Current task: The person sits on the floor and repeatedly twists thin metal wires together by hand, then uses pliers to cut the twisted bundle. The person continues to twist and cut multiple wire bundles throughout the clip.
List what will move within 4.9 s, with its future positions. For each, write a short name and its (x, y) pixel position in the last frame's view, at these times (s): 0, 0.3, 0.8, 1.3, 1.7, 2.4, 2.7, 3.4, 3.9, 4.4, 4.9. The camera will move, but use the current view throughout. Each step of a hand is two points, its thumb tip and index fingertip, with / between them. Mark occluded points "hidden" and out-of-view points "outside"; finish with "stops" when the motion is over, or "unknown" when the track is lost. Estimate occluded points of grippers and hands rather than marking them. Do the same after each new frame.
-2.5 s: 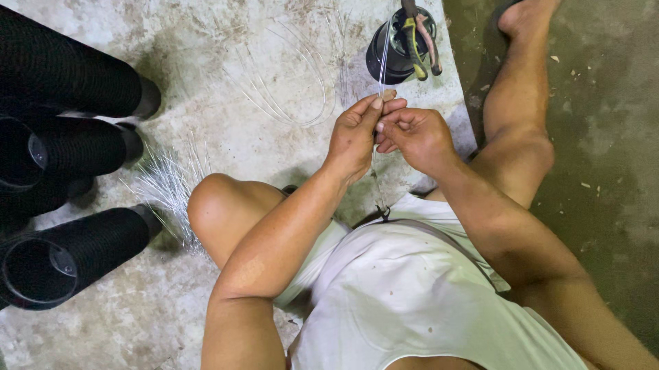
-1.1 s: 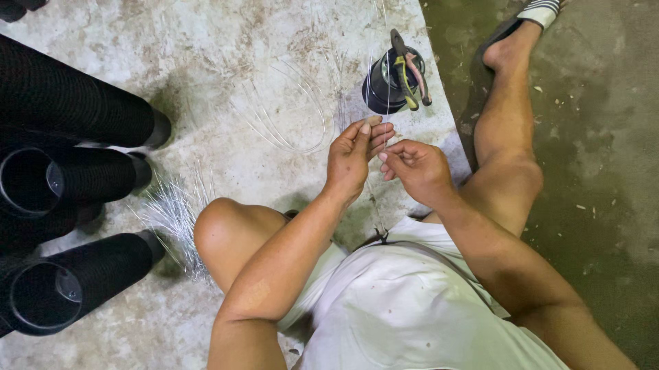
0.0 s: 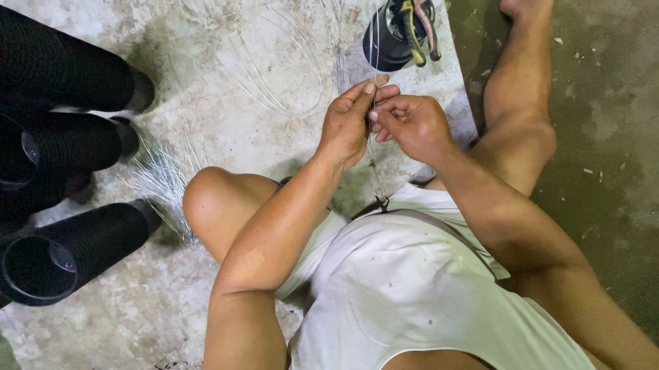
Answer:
bundle of thin silver wires: (374, 62) (372, 60) (362, 61) (410, 40) (438, 52) (449, 71) (428, 82) (413, 100) (415, 106) (424, 109) (423, 115)
left hand: (370, 86)/(386, 79) (366, 86)/(382, 78) (358, 82)/(373, 80) (379, 108)/(393, 116) (385, 123)/(396, 134) (384, 132)/(394, 144) (401, 122)/(404, 112) (406, 107)/(410, 104) (416, 115)/(416, 105) (418, 119)/(423, 106) (418, 120)/(422, 110)
right hand: (376, 115)/(373, 120) (373, 112)/(369, 115) (371, 109)/(367, 112) (464, 32)/(452, 13) outside (516, 14)/(516, 18) (470, 47)/(477, 53) (420, 91)/(426, 104) (424, 103)/(428, 109) (457, 105)/(446, 97) (450, 107)/(447, 105)

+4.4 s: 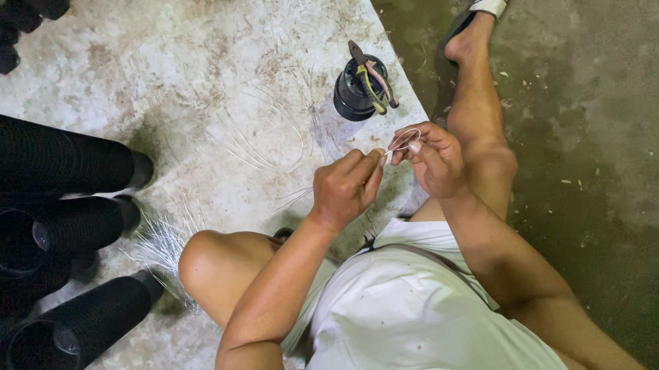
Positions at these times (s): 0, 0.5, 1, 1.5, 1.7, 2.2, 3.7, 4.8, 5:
bundle of thin silver wires: (385, 153) (384, 158) (383, 159) (378, 161) (377, 159) (367, 157) (373, 168) (381, 181) (379, 181)
left hand: (379, 164)/(380, 153) (378, 165)/(379, 157) (375, 164)/(377, 158) (373, 166)/(374, 166) (370, 164)/(373, 167) (366, 159)/(368, 154) (367, 171)/(369, 166) (373, 190)/(377, 183) (371, 190)/(374, 183)
right hand: (416, 145)/(404, 140) (410, 147)/(407, 146) (411, 147)/(406, 148) (399, 160)/(398, 155) (397, 158)/(398, 153) (380, 163)/(378, 157) (385, 175)/(381, 175) (393, 174)/(393, 170) (386, 175)/(385, 177)

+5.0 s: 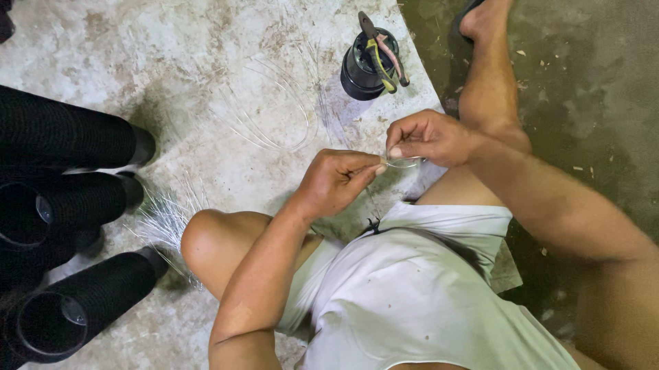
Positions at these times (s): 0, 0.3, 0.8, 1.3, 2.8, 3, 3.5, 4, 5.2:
bundle of thin silver wires: (385, 161) (376, 149) (372, 149) (385, 169) (389, 160) (385, 155) (390, 159) (344, 165) (344, 163)
left hand: (377, 171)/(380, 163) (368, 156)/(373, 148) (369, 154)/(373, 146) (380, 177)/(387, 169) (380, 167)/(382, 162) (379, 160)/(380, 158) (384, 168)/(388, 161) (377, 175)/(389, 160) (378, 170)/(386, 157)
right hand: (393, 155)/(392, 158) (393, 159)/(391, 161) (387, 161)/(391, 158) (393, 162)/(392, 167) (402, 175)/(395, 158) (393, 169)/(392, 149) (400, 162)/(405, 158) (400, 153)/(401, 167) (404, 160)/(408, 153)

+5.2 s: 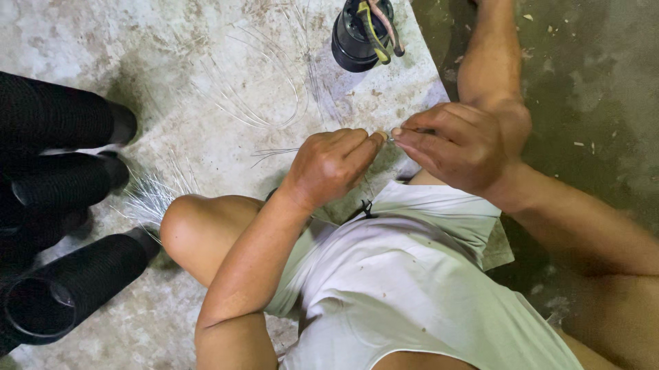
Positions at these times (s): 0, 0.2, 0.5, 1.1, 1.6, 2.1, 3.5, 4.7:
bundle of thin silver wires: (335, 145) (331, 145) (328, 146) (331, 156) (335, 163) (340, 162) (385, 73) (351, 5)
left hand: (372, 153)/(380, 138) (370, 154)/(381, 138) (371, 154)/(384, 139) (389, 166)/(398, 155) (400, 178)/(411, 171) (403, 182)/(412, 174) (385, 140)/(379, 110) (328, 97)/(326, 82)
right hand: (400, 141)/(404, 134) (397, 144)/(402, 136) (404, 151)/(404, 138) (417, 171)/(416, 156) (426, 184)/(429, 178) (425, 185)/(426, 184) (393, 126)/(383, 121) (394, 44)/(409, 27)

